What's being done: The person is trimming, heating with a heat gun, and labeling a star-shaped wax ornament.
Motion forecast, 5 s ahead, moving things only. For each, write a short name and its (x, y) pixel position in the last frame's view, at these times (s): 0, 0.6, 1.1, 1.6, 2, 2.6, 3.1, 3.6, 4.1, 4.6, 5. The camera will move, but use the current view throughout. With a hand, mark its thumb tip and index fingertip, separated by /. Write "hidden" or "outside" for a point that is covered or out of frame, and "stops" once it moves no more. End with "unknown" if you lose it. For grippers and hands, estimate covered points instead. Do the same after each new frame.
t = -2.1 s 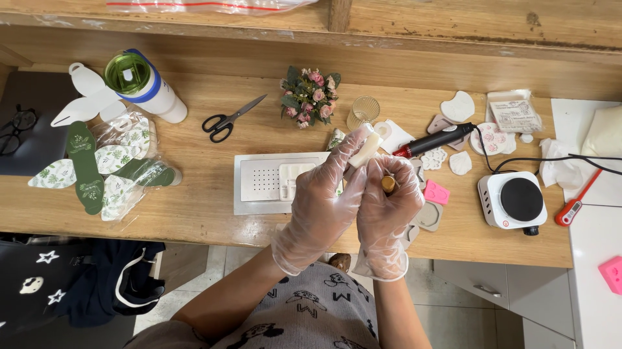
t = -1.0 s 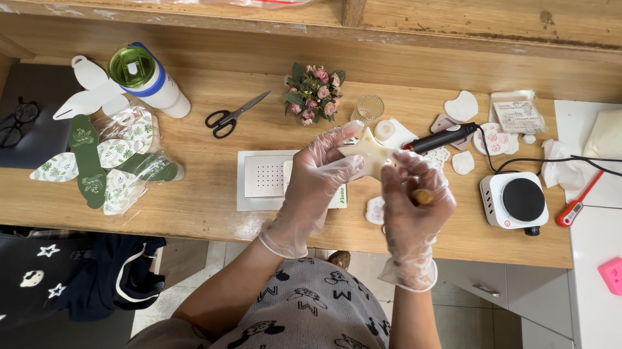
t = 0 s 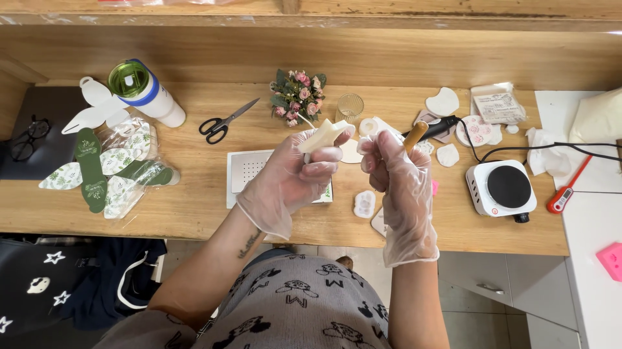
cream star-shaped wax ornament: (324, 136) (317, 133) (314, 138) (368, 181) (429, 195) (412, 196) (396, 171) (373, 199) (407, 174) (494, 181) (512, 186)
wooden-handled carving tool: (412, 139) (396, 140) (424, 142) (426, 170) (491, 193) (486, 234) (473, 225) (460, 217) (448, 210) (448, 210) hidden
black heat gun with red nozzle: (436, 127) (436, 127) (436, 127) (436, 127) (436, 127) (436, 127) (436, 127) (418, 139) (604, 162) outside outside
left hand: (327, 131)/(343, 131) (327, 128)/(337, 132) (324, 129)/(333, 132) (374, 172)/(396, 184) (387, 173)/(418, 195) (398, 171)/(406, 179) (376, 152)/(379, 161) (348, 206)/(358, 203) (384, 165)/(394, 166) (480, 162)/(488, 166) (503, 164)/(502, 172)
right hand: (383, 133)/(366, 149) (347, 144)/(362, 138) (383, 143)/(382, 146) (394, 183)/(395, 169) (455, 190)/(460, 189) (484, 244)/(484, 231) (422, 201)/(426, 197) (389, 140)/(388, 152) (524, 196)/(509, 174) outside outside

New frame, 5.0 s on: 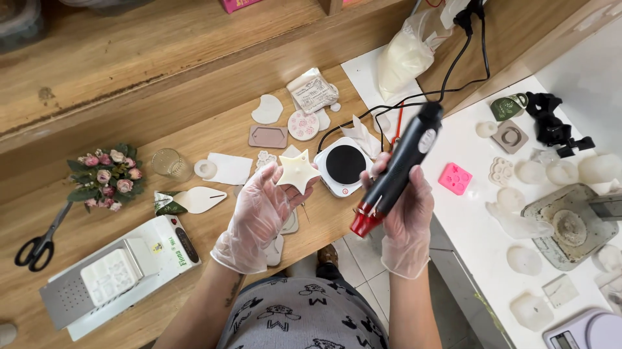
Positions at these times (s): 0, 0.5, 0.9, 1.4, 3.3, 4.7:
cream star-shaped wax ornament: (297, 171) (301, 174) (303, 182) (304, 180) (310, 187) (318, 183)
black heat gun with red nozzle: (400, 167) (435, 193) (436, 192) (436, 205) (542, 205) (406, 172)
left hand: (271, 161)/(291, 159) (276, 168)/(297, 165) (279, 174)/(295, 172) (277, 175)/(293, 170) (280, 176)/(309, 179) (290, 172)/(320, 172)
right hand: (413, 167)/(400, 152) (509, 173)/(445, 168) (519, 183)/(461, 160) (481, 186)/(476, 174) (564, 177)/(559, 171) (421, 152)/(446, 135)

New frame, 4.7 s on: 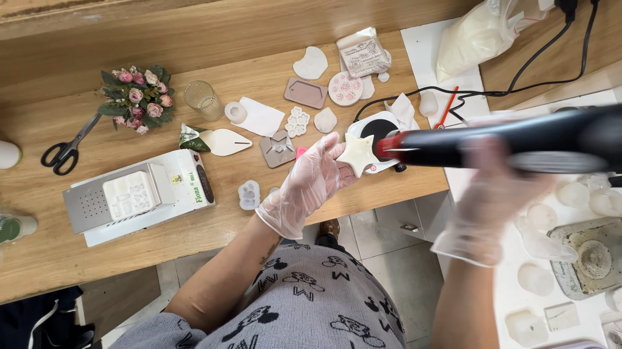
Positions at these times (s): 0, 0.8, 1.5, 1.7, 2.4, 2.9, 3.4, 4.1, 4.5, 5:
cream star-shaped wax ornament: (358, 153) (344, 150) (357, 156) (359, 156) (344, 150) (261, 146) (263, 154) (249, 186) (229, 242) (160, 306)
black heat gun with red nozzle: (505, 145) (530, 187) (482, 130) (479, 127) (553, 137) (495, 164) (460, 146) (440, 91) (347, 61) (329, 56)
left hand: (333, 135)/(362, 143) (309, 132)/(345, 144) (333, 133)/(359, 144) (336, 132)/(362, 143) (314, 131)/(344, 144) (227, 132)/(251, 139) (231, 145)/(249, 148) (207, 185)/(230, 190) (197, 269)/(223, 239) (123, 345)/(151, 307)
right hand: (492, 140)/(528, 125) (557, 173)/(526, 163) (412, 134)/(477, 112) (412, 130)/(471, 112) outside/(587, 117) (545, 147)/(501, 138) (494, 119)/(474, 115) (498, 62)/(457, 66) (358, 42)/(348, 52) (339, 43)/(334, 52)

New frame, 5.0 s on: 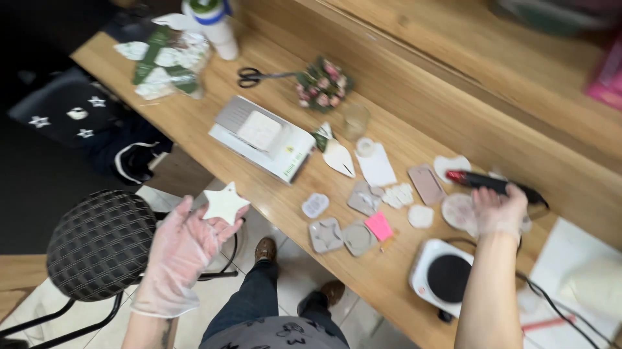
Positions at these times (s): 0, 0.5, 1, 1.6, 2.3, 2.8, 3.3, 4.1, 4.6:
cream star-shaped wax ornament: (224, 203) (193, 136) (174, 116) (203, 126) (240, 74) (285, 87) (290, 138) (300, 146) (302, 135)
black heat gun with red nozzle: (491, 184) (464, 126) stops
grey handheld mini blower: hidden hidden outside outside (291, 9) (315, 175) (294, 189) (306, 186) (306, 183)
left hand: (191, 198)/(220, 197) (157, 126)/(175, 134) (147, 116)/(153, 119) (174, 124)/(194, 123) (214, 60)/(237, 67) (268, 66)/(271, 79) (274, 111)/(295, 130) (289, 119)/(307, 138) (287, 105)/(309, 129)
right hand: (511, 184)/(499, 186) (328, 109)/(331, 100) outside outside (294, 24)/(316, 7) (278, 199)/(298, 169) (273, 207)/(289, 186) (279, 210)/(300, 185) (281, 208)/(308, 178)

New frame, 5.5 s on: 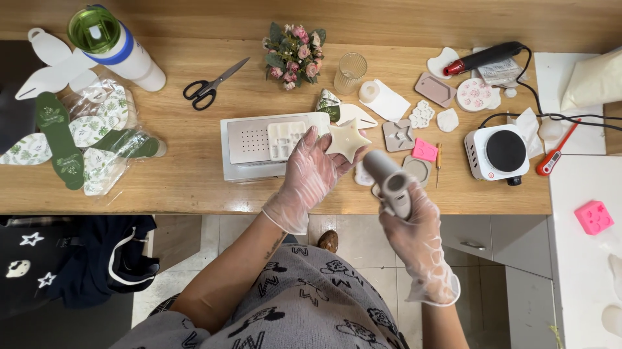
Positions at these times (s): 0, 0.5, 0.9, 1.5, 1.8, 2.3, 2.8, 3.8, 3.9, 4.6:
cream star-shaped wax ornament: (347, 140) (354, 132) (358, 130) (357, 129) (359, 130) (359, 130) (355, 131) (358, 139) stops
grey handheld mini blower: (389, 181) (392, 177) (394, 177) (404, 176) (408, 171) (392, 162) (390, 162) (403, 162) (406, 163) (416, 166)
left hand: (312, 124)/(330, 135) (319, 111)/(342, 120) (323, 109)/(347, 118) (321, 110)/(348, 114) (324, 112)/(351, 115) (327, 114)/(354, 118) (321, 115)/(346, 121) (328, 117)/(346, 129) (329, 117)/(348, 128) (330, 117)/(358, 122)
right hand: (379, 207)/(378, 182) (386, 201)/(386, 176) (385, 198)/(384, 181) (381, 201)/(382, 189) (385, 194)/(387, 183) (376, 188)/(376, 175) (379, 192)/(381, 177) (387, 191)/(389, 180) (390, 196)/(392, 181) (395, 192)/(393, 178)

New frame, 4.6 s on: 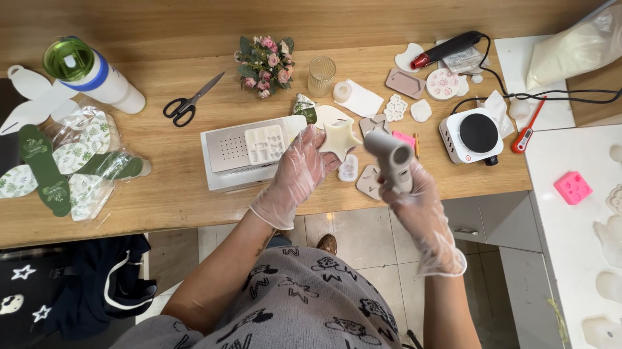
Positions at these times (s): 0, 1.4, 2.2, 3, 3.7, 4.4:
cream star-shaped wax ornament: (339, 140) (376, 176) (371, 169) (366, 156) (359, 152) (356, 150)
grey handheld mini blower: (392, 158) (437, 142) (448, 135) (449, 157) (413, 166) (409, 178)
left hand: (306, 120)/(335, 123) (345, 158)/(364, 160) (340, 153)/(363, 157) (334, 137)/(361, 142) (327, 137)/(354, 140) (324, 133)/(349, 137)
right hand: (376, 185)/(373, 172) (407, 171)/(412, 160) (413, 163)/(420, 150) (411, 180)/(421, 161) (391, 190)/(398, 178) (389, 200)/(398, 192)

